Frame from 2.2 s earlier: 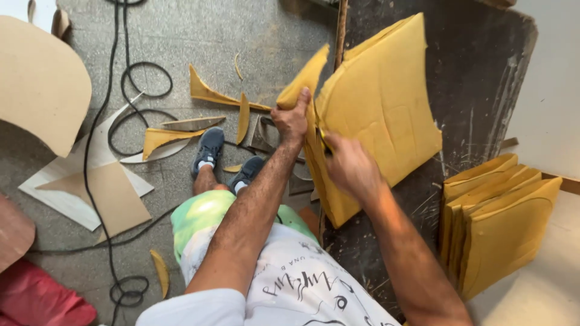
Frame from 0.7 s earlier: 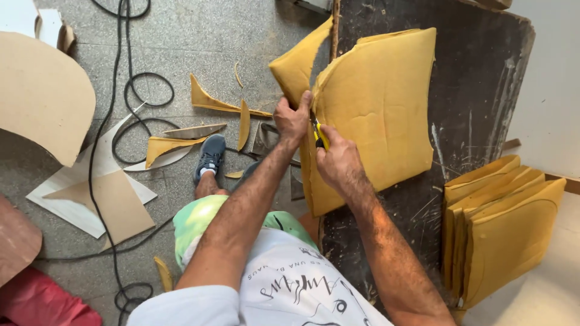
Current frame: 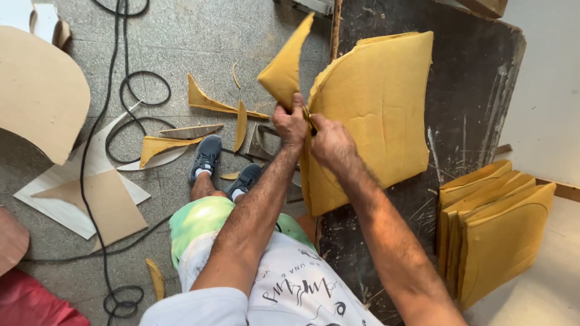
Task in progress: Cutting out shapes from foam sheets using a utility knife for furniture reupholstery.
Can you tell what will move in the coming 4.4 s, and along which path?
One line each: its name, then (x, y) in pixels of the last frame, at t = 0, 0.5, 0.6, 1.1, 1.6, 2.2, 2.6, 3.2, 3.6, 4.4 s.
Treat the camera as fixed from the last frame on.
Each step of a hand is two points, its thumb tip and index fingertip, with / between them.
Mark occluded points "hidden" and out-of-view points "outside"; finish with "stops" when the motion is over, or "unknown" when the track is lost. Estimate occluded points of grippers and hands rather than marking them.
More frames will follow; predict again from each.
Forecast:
yellow utility knife: (309, 120) (317, 143) (319, 142) (308, 124) (319, 145) (321, 114) (321, 122) (315, 138) (315, 140) (310, 129)
yellow foam sheet with rounded top: (370, 116) (368, 114) (369, 115) (372, 116) (370, 117) (372, 109) (372, 108) (368, 103) stops
curved yellow foam offcut strip: (285, 71) (290, 71) (279, 78) (273, 77) (279, 69) (287, 66) (290, 66) (272, 70) (275, 84) (258, 80)
left hand: (296, 94)/(294, 101) (305, 102)/(298, 111) (297, 102)/(295, 111) (296, 108)/(294, 112) (297, 94)/(296, 101) (292, 82)/(298, 95) (290, 84)/(299, 93) (278, 85)/(286, 92) (298, 94)/(295, 103) (287, 97)/(290, 106)
right hand: (319, 138)/(309, 122) (321, 160)/(317, 137) (322, 162)/(318, 138) (316, 145)/(307, 127) (323, 158)/(318, 138) (324, 128)/(322, 105) (318, 137)/(315, 117) (318, 154)/(312, 130) (320, 157)/(316, 131) (319, 151)/(309, 124)

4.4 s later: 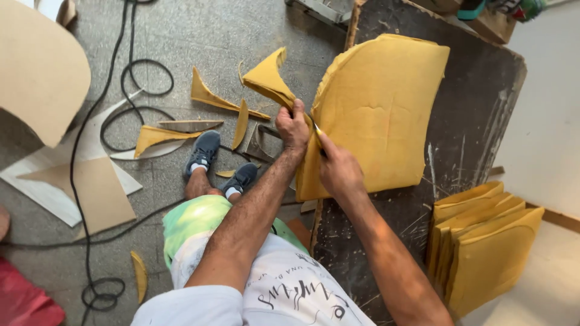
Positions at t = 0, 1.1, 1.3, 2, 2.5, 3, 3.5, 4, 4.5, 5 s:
yellow utility knife: (319, 136) (375, 165) (359, 154) (335, 130) (335, 132) (350, 136) (343, 139) (336, 134) (333, 132) (335, 147)
yellow foam sheet with rounded top: (378, 114) (392, 146) (391, 146) (390, 140) stops
curved yellow foam offcut strip: (270, 81) (324, 93) (327, 99) (316, 104) (318, 103) (329, 83) (309, 90) (320, 97) stops
left hand: (297, 101)/(299, 110) (339, 117)/(333, 119) (334, 117)/(330, 116) (327, 117)/(324, 122) (328, 119)/(325, 120) (335, 121)/(326, 109) (329, 122)/(326, 109) (326, 121)/(322, 112) stops
right hand: (325, 159)/(318, 131) (364, 176)/(383, 160) (350, 168)/(367, 148) (331, 149)/(338, 126) (334, 145)/(338, 123) (344, 151)/(355, 126) (340, 157)/(349, 132) (333, 155)/(337, 132) (333, 148)/(331, 130) (336, 159)/(335, 143)

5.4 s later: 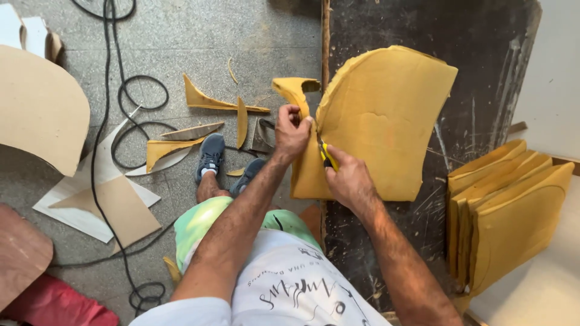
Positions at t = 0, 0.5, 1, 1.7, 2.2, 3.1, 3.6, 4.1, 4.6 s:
yellow utility knife: (327, 156) (325, 158) (316, 152) (322, 173) (377, 167) (331, 141) (316, 130) (321, 146) (321, 153)
yellow foam sheet with rounded top: (382, 124) (383, 123) (379, 120) (380, 120) (378, 123) (393, 117) (384, 112) stops
curved yellow foam offcut strip: (295, 92) (288, 109) (292, 112) (287, 112) (292, 118) (310, 86) (299, 75) (298, 79) (297, 81)
left hand: (313, 119)/(299, 109) (314, 128)/(307, 136) (309, 129)/(304, 138) (304, 128)/(301, 138) (310, 138)/(301, 144) (320, 95)/(310, 107) (320, 98)/(309, 108) (319, 97)/(307, 106) (313, 91)/(303, 102)
right hand: (328, 167)/(328, 147) (327, 174)/(326, 150) (318, 170)/(316, 149) (324, 191)/(322, 166) (375, 188)/(382, 165) (331, 157)/(336, 129) (319, 144)/(318, 125) (324, 163)/(322, 139) (323, 165)/(321, 144)

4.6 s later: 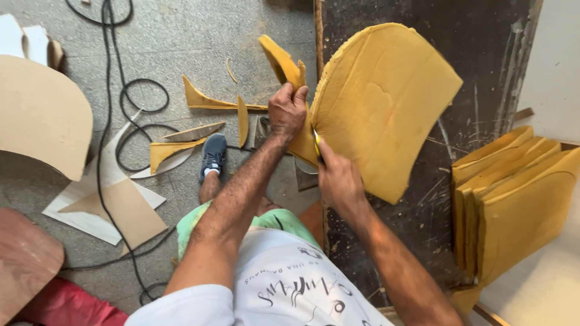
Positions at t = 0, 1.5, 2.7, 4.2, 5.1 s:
yellow utility knife: (318, 148) (326, 156) (326, 209) (319, 182) (315, 173)
curved yellow foam offcut strip: (291, 77) (294, 103) (289, 97) (283, 93) (274, 110)
left hand: (308, 87)/(299, 98) (309, 122)/(296, 111) (302, 101)/(290, 95) (291, 99)/(278, 93) (283, 124)/(274, 118)
right hand: (321, 160)/(318, 139) (328, 177)/(327, 150) (329, 226)/(329, 205) (322, 204)/(320, 179) (327, 201)/(318, 176)

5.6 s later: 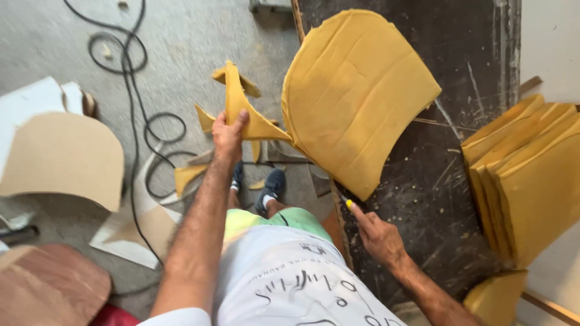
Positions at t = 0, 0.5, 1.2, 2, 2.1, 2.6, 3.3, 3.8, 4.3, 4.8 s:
yellow utility knife: (348, 203) (295, 145) (323, 190) (352, 235) (368, 244) (421, 178) outside outside outside outside
yellow foam sheet with rounded top: (356, 98) (352, 98) (375, 93) (321, 71) (324, 65) (352, 106) (452, 229) (424, 254) stops
curved yellow foam offcut strip: (240, 109) (230, 127) outside (250, 137) stops
left hand: (247, 111)/(238, 110) (244, 139)/(233, 133) (303, 94)/(292, 94) (319, 102)/(276, 59) (324, 101)/(278, 60) (344, 185)/(324, 179) (399, 249)/(404, 250) (386, 218)/(402, 206) outside/(420, 309) (393, 288)/(377, 278)
right hand: (359, 222)/(349, 203) (307, 169)/(297, 148) (297, 153)/(297, 155) (350, 248)/(356, 228) (355, 249)/(360, 246) (395, 189)/(400, 194) outside outside outside outside

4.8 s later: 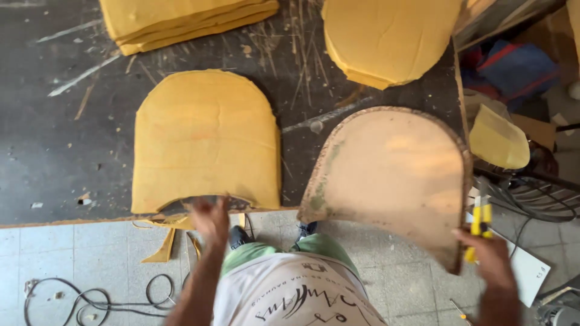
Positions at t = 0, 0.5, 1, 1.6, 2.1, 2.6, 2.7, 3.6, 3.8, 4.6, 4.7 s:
yellow utility knife: (479, 222) (426, 152) (296, 158) (338, 181) (315, 186) (313, 183) (314, 181) (230, 143) (235, 152) (257, 218) (259, 214)
yellow foam sheet with rounded top: (207, 140) (192, 145) outside (229, 100) (253, 131) (252, 129) (252, 130) (90, 169) (41, 142) outside outside
worn brown wooden chair-back panel: (391, 172) (344, 158) (187, 147) (187, 147) hidden hidden hidden hidden hidden hidden hidden
square yellow foam sheet with traced outline: (181, 13) (181, 13) (181, 13) (181, 13) (181, 13) (181, 13) (181, 13) (181, 13) (181, 13) outside outside
left hand: (225, 190)/(213, 203) (144, 187)/(131, 189) outside (146, 136)/(141, 118) (184, 148)/(178, 140) (188, 145)/(177, 138) (189, 154)/(179, 146) (58, 238)/(78, 236) (18, 201)/(34, 198) (121, 24)/(122, 40) (125, 9)/(130, 29)
right hand: (462, 238)/(463, 232) (391, 180)/(429, 205) (269, 180)/(280, 164) (309, 190)/(321, 184) (295, 194)/(307, 193) (291, 187)/(303, 187) (295, 186)/(306, 188) (221, 160)/(226, 153) (223, 165)/(230, 156) (238, 229)/(249, 230) (239, 225)/(252, 226)

